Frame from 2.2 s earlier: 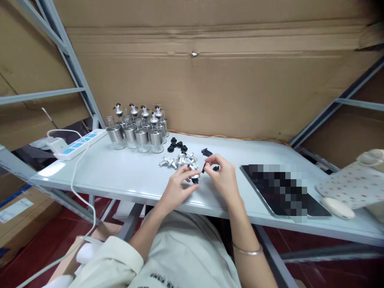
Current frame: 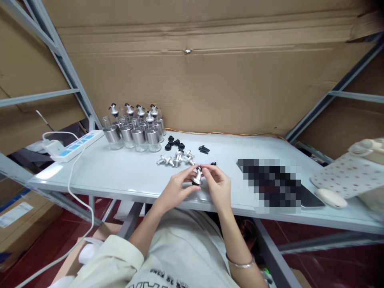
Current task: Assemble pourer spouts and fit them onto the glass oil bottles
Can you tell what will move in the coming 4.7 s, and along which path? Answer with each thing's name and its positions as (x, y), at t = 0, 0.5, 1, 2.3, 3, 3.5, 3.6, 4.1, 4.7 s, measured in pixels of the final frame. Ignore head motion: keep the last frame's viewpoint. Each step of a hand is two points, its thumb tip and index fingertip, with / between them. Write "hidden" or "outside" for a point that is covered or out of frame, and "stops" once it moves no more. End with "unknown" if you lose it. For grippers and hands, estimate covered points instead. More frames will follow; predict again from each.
right hand: (203, 169)/(200, 168) (223, 161)/(219, 172) (225, 157)/(224, 169) (202, 172)/(199, 167) (201, 173)/(198, 168) (201, 174)/(198, 167) (196, 177)/(197, 165) (196, 178)/(197, 166) (196, 178)/(197, 170)

